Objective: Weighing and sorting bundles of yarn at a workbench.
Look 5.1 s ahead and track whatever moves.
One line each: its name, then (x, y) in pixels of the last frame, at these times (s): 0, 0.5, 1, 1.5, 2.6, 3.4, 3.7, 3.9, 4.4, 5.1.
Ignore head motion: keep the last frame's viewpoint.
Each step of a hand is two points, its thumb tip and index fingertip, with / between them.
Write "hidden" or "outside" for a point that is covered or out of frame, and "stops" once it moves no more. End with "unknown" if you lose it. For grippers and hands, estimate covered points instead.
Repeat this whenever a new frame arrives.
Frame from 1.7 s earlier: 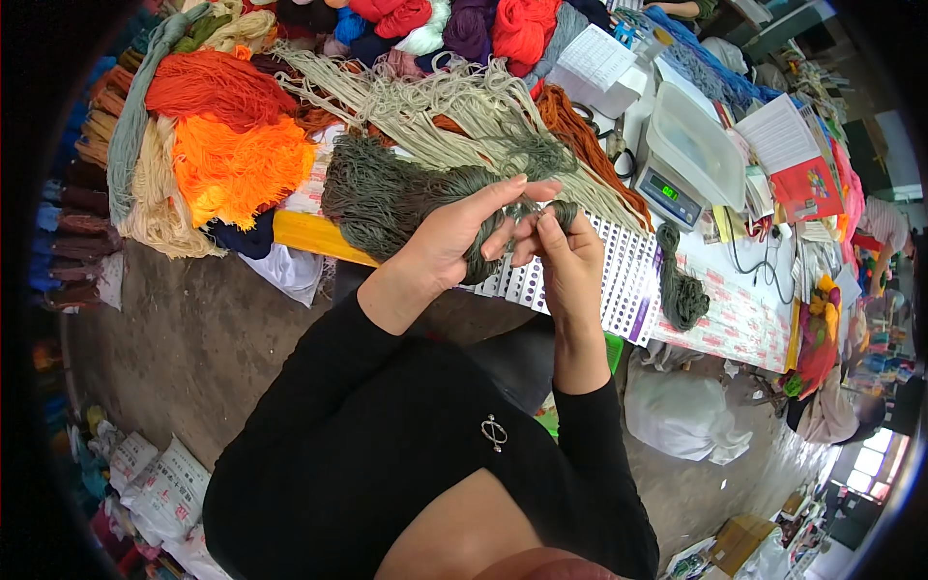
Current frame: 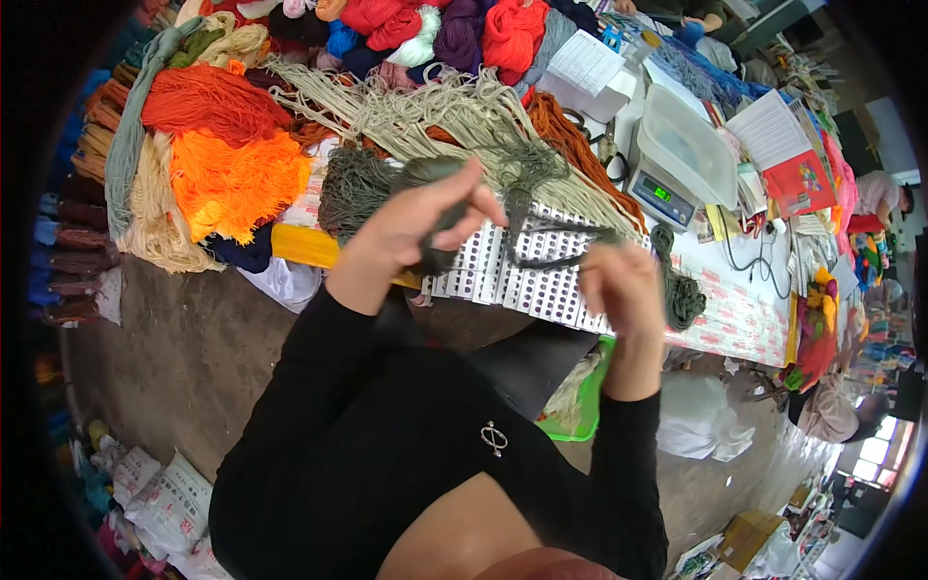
large dark green yarn bundle: (392, 196) (312, 185) (373, 191) (367, 193) (382, 192) (373, 194) (357, 196) (354, 198) (349, 208) (357, 200)
small bunch of dark green yarn: (558, 232) (680, 254) (755, 87) (781, 132) (678, 150) (681, 151) (639, 167) (484, 249) (449, 185) hidden
left hand: (465, 157)/(489, 209) (171, 111)/(193, 92) (315, 103)/(352, 102) (318, 113)/(353, 112) (378, 128)/(429, 140) (371, 128)/(421, 139) (376, 125)/(433, 126) (380, 127)/(443, 125) (379, 140)/(455, 128) (403, 138)/(467, 136)
right hand: (604, 248)/(595, 261) (754, 272)/(749, 281) unknown

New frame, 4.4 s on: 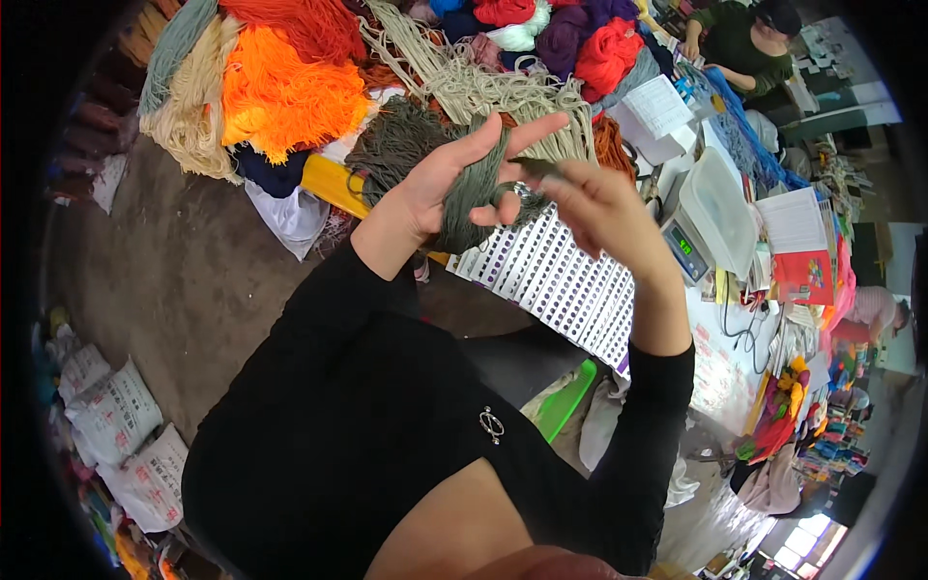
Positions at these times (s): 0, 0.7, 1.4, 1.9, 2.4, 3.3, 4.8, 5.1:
large dark green yarn bundle: (435, 162) (445, 157) (456, 160) (452, 161) (409, 102) (461, 140) (507, 190) (500, 182)
small bunch of dark green yarn: hidden hidden (566, 165) (590, 196) (697, 306) (809, 218) (730, 226) (730, 226)
left hand: (495, 109)/(565, 129) (519, 118)/(569, 139) (538, 124)/(587, 151) (503, 84)/(495, 138) outside (456, 53)/(491, 45) (592, 228)/(606, 255) (577, 191)/(600, 224)
right hand: (556, 183)/(547, 192) (555, 181)/(559, 178) (559, 182)/(552, 181) (650, 219)/(634, 225) (771, 372)/(768, 373) unknown

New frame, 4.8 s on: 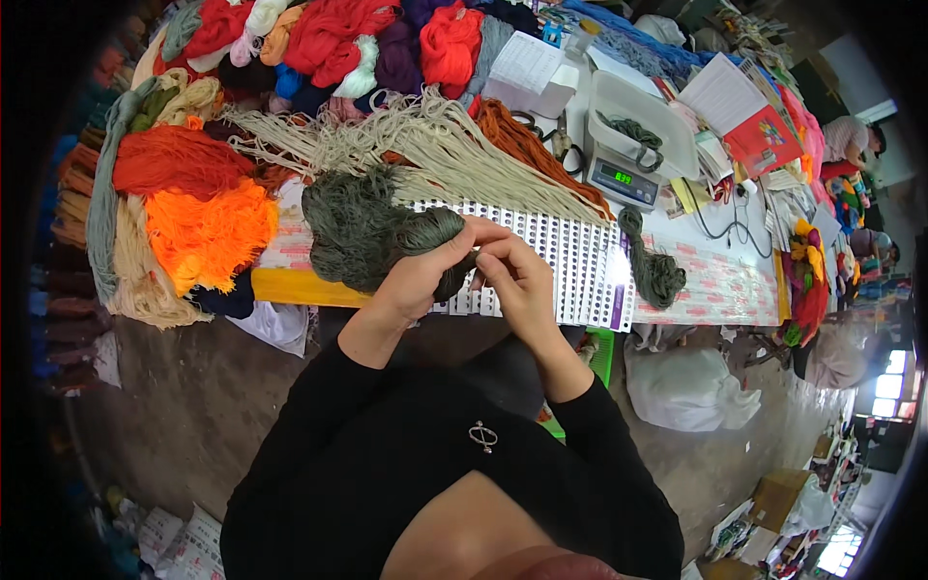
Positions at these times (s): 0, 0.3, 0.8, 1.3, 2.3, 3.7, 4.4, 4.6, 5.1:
large dark green yarn bundle: (380, 235) (373, 231) (365, 235) (347, 224) (360, 218) stops
left hand: (471, 224)/(505, 238) (442, 199)/(484, 213) (437, 204)/(485, 220) (403, 184)/(446, 190) (389, 176)/(431, 171) (291, 164)/(315, 163) (358, 180)/(393, 192) (370, 184)/(403, 198) (357, 180)/(390, 190)
right hand: (482, 259)/(479, 261) (509, 244)/(498, 253) (480, 244)/(472, 248) (500, 246)/(493, 260) (470, 247)/(466, 249) (820, 64)/(818, 56) (604, 239)/(602, 232) (576, 256)/(572, 249) (602, 225)/(603, 216)

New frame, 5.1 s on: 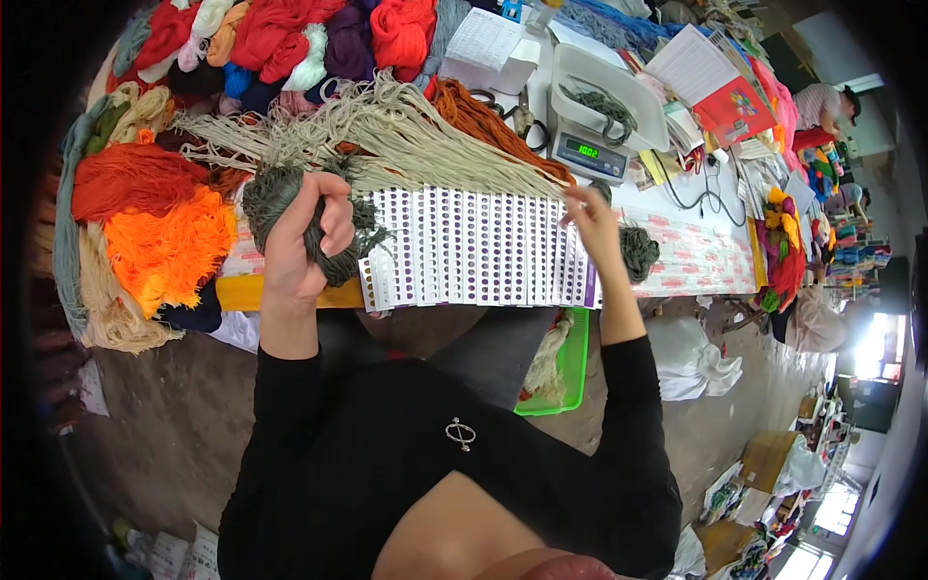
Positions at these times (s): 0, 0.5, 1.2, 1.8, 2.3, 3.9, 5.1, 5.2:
large dark green yarn bundle: (307, 220) (302, 226) (296, 239) (303, 245) (307, 231) (298, 222) (332, 229) (331, 230)
small bunch of dark green yarn: (605, 110) (595, 113) (369, 228) hidden hidden hidden hidden hidden
small bunch of dark green yarn: hidden hidden hidden hidden (414, 211) (695, 65) (595, 109) (595, 109)
left hand: (305, 179)/(339, 186) (297, 180)/(344, 178) (331, 183)/(395, 159) (377, 201)/(437, 186) (353, 175)/(413, 169) (256, 169)/(278, 175) (396, 206)/(430, 211) (395, 204)/(432, 207)
right hand: (569, 202)/(570, 193) (566, 153)/(574, 156) (417, 234)/(418, 250) (411, 239)/(413, 228) (441, 218)/(431, 225) (817, 36)/(809, 23) (432, 241)/(429, 242) (444, 239)/(438, 243)

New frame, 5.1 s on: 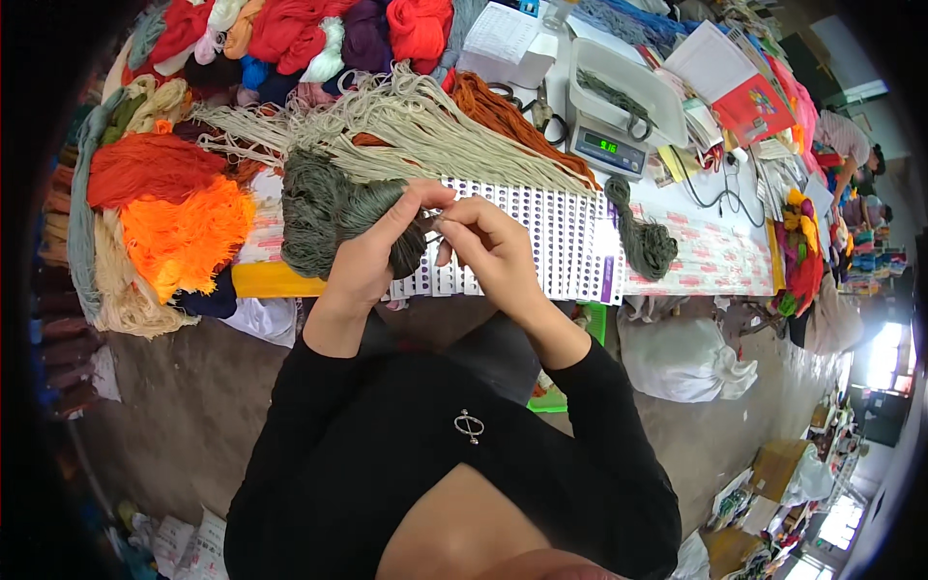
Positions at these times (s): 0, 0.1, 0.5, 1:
large dark green yarn bundle: (348, 215) (347, 215) (336, 213) (325, 214)
left hand: (412, 193)/(446, 198) (411, 190)/(448, 195) (388, 180)/(430, 178) (385, 176)/(425, 177)
right hand: (449, 229)/(446, 229) (460, 226)/(454, 231) (470, 223)/(463, 234) (455, 245)/(452, 252)

